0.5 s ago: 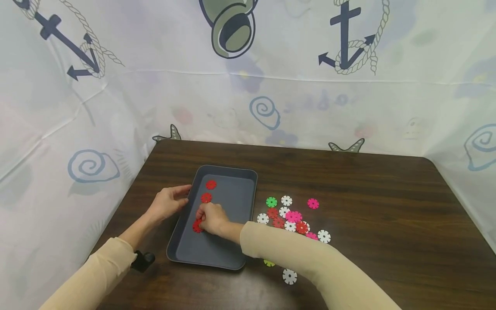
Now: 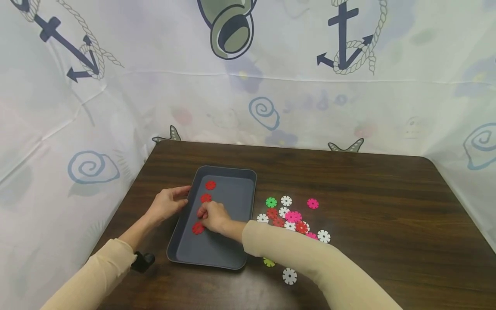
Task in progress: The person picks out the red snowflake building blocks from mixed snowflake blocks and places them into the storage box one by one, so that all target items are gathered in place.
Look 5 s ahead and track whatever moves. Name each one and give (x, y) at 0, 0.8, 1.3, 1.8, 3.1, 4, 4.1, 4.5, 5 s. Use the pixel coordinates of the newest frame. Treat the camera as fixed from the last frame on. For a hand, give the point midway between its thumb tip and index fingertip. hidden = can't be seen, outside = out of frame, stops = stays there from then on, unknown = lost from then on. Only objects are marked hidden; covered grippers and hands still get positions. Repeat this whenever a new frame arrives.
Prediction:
right hand: (195, 220) (211, 209) (239, 202) (260, 201) (295, 214) (296, 220) (296, 221) (296, 222) (295, 225)

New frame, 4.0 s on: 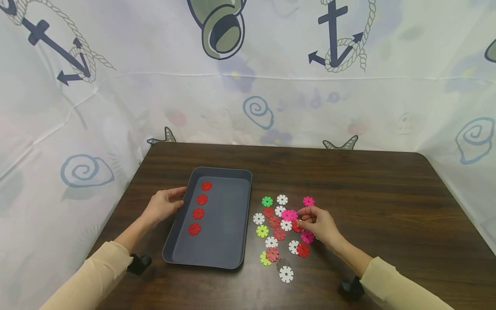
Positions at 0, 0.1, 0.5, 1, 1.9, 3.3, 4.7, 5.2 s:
red snowflake block: (297, 226) (297, 226) (297, 226) (297, 225) (297, 225) (298, 224) (271, 213) (242, 218)
right hand: (292, 218) (292, 219) (292, 221) (291, 223) (291, 225) (294, 222) (267, 212) (237, 216)

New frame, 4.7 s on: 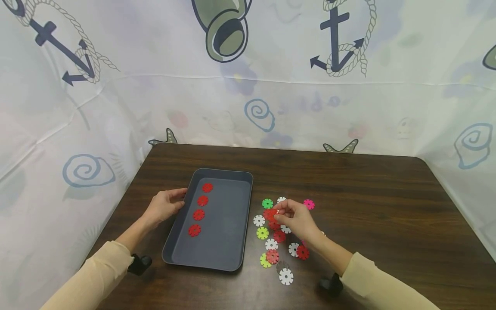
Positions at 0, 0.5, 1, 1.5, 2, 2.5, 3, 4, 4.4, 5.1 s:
red snowflake block: (272, 215) (243, 220) (215, 231) (198, 240) (189, 248) stops
right hand: (268, 214) (237, 217) (210, 229) (192, 238) (184, 244) stops

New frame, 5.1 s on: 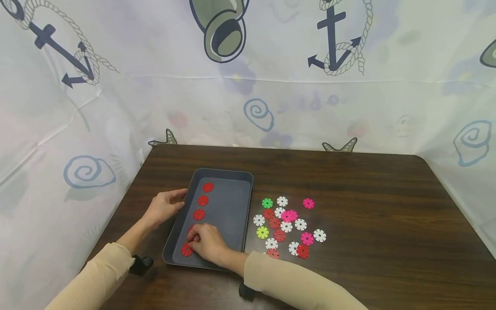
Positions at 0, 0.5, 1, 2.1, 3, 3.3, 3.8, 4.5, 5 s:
right hand: (184, 242) (190, 237) (214, 221) (263, 215) (287, 223) (294, 229) (296, 241) (295, 247) (294, 249)

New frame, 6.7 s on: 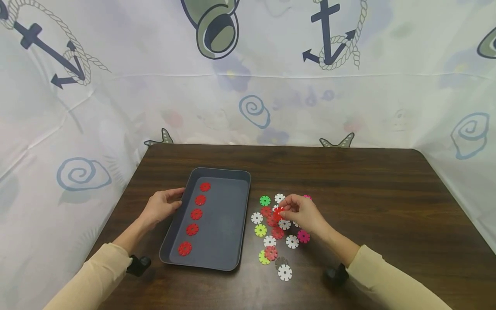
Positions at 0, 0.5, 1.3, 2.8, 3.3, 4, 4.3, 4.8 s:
red snowflake block: (279, 214) (252, 192) (225, 188) (223, 184) stops
right hand: (274, 211) (246, 190) (219, 186) (221, 182) (220, 180) (239, 178) (252, 181) (259, 189)

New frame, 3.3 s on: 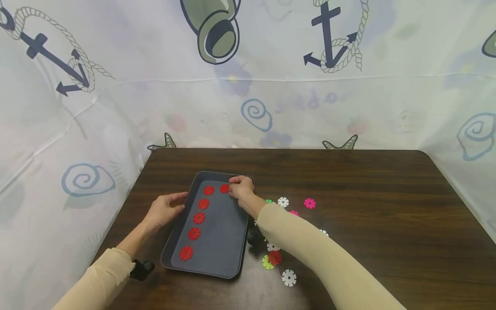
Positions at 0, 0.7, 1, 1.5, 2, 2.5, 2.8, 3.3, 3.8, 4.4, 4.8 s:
right hand: (223, 185) (241, 182) (254, 185) (262, 193) (264, 201) (262, 210) stops

